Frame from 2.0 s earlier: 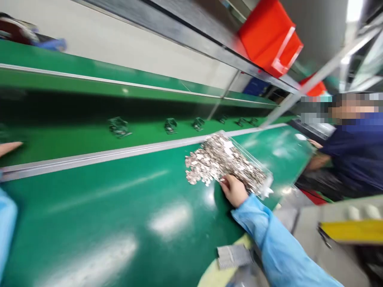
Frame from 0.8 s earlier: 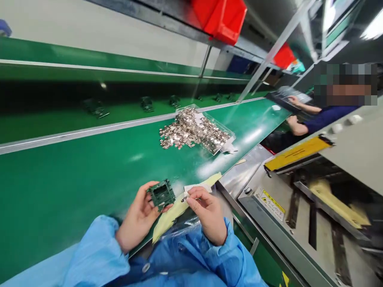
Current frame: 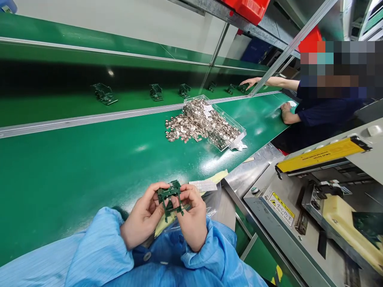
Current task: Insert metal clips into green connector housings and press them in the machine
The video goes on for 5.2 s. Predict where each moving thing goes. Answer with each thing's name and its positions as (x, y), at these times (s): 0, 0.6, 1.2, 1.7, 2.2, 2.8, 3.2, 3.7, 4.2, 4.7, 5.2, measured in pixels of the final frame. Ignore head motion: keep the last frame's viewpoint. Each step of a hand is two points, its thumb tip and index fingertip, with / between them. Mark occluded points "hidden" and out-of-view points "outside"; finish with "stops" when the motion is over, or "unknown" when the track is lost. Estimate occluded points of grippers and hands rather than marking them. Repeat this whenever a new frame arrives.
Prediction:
green connector housing: (170, 199) (169, 202) (169, 208) (174, 219) (170, 203) (163, 188) (162, 186) (182, 180) (201, 181) (205, 181) (202, 177)
ribbed strip of silver pieces: (203, 186) (203, 186) (203, 186) (203, 186) (203, 186) (201, 184) (187, 199) (190, 202) (195, 202) (193, 204) (188, 188)
small metal clip: (174, 202) (171, 207) (170, 214) (177, 225) (170, 207) (165, 193) (163, 191) hidden hidden hidden hidden
left hand: (169, 201)/(169, 188) (171, 203)/(169, 190) (172, 210)/(168, 195) (176, 223)/(171, 206) (176, 213)/(165, 192) (169, 195)/(159, 182) (167, 192)/(159, 181) (187, 186)/(177, 172) (199, 185)/(198, 171) (203, 186)/(205, 172) (204, 181)/(200, 167)
right hand: (174, 198)/(175, 203) (173, 201)/(180, 204) (172, 207)/(180, 210) (177, 220)/(187, 221) (217, 195)/(215, 196) (212, 190)/(212, 188) (198, 217)/(191, 211) (202, 210)/(191, 214) (195, 201)/(191, 213) (193, 205)/(185, 216) (194, 209)/(187, 213)

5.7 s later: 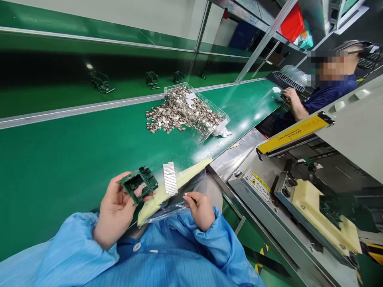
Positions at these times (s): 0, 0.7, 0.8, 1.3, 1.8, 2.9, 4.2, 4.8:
green connector housing: (139, 184) (151, 189) (152, 189) (153, 197) (162, 227) outside (334, 204) (334, 204)
green connector housing: (335, 209) (335, 209) (335, 209) (335, 209) (335, 209) (361, 214) (248, 188) (148, 101)
left hand: (145, 188)/(132, 176) (147, 191)/(144, 178) (148, 192)/(145, 179) (146, 201)/(146, 187) (152, 228)/(161, 215) (348, 207)/(354, 194) (252, 191)/(249, 187) (140, 99)/(136, 99)
right hand: (184, 195)/(181, 199) (170, 197)/(165, 192) (165, 195)/(161, 193) (155, 197)/(154, 201) (169, 235)/(183, 201) outside outside (250, 207)/(252, 199)

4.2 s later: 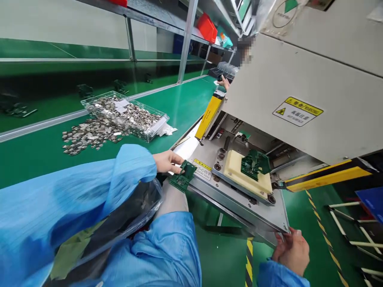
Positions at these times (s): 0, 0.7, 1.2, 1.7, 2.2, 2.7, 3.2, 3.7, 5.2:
green connector housing: (183, 175) (37, 119) outside stops
left hand: (185, 176)/(187, 173) outside/(8, 122) unknown
right hand: (294, 230)/(292, 233) (186, 192)/(189, 184) (111, 186)/(111, 186) (111, 185)/(113, 190) (102, 187)/(99, 193) (99, 189)/(95, 197) (96, 193)/(97, 199) (105, 188)/(99, 191) (91, 195)/(96, 199)

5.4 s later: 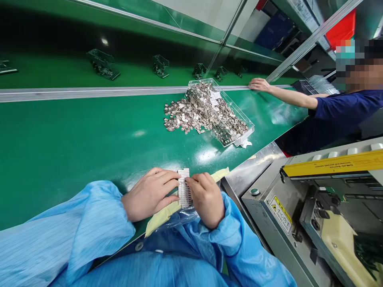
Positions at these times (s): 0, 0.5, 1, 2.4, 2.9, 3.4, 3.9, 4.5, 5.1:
green connector housing: (103, 65) (103, 65) (103, 65) (103, 65) (73, 90) (96, 151) (164, 176) (167, 194) (172, 197)
left hand: (179, 197)/(182, 185) (179, 198)/(184, 185) (178, 195)/(184, 184) (9, 52)/outside (93, 122)/(78, 106) (121, 158)/(107, 133) (177, 175)/(163, 154) (173, 192)/(167, 168) (172, 191)/(171, 174)
right hand: (190, 183)/(183, 181) (198, 191)/(190, 183) (198, 192)/(188, 184) (201, 135)/(200, 135) (189, 131)/(191, 128) (185, 137)/(187, 134) unknown

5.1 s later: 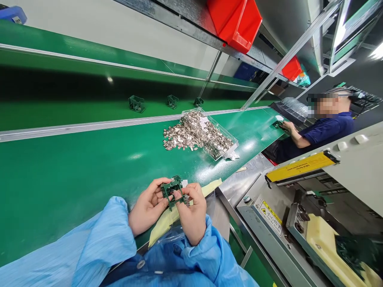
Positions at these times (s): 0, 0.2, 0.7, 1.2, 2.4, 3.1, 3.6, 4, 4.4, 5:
green connector housing: (172, 191) (172, 192) (170, 196) (177, 180) (208, 190) (203, 187) (205, 192) (206, 193) (263, 238) outside
ribbed strip of silver pieces: (186, 194) (186, 194) (186, 194) (186, 194) (187, 212) (187, 210) hidden hidden hidden hidden
small metal clip: (178, 195) (177, 196) (172, 202) hidden hidden hidden hidden hidden hidden hidden
left hand: (172, 196)/(171, 183) (172, 196)/(170, 183) (174, 199)/(171, 186) (183, 189)/(176, 174) (209, 194)/(210, 182) (206, 191)/(201, 178) (206, 198)/(203, 183) (208, 200)/(205, 185) (261, 241)/(266, 218) (382, 282)/(366, 240)
right hand: (177, 192)/(177, 196) (178, 193)/(177, 197) (174, 198)/(182, 199) (202, 208)/(193, 214) (190, 215)/(180, 225) (205, 210)/(200, 211) (207, 195)/(206, 197) (210, 195)/(215, 192) (277, 276)/(285, 232) outside

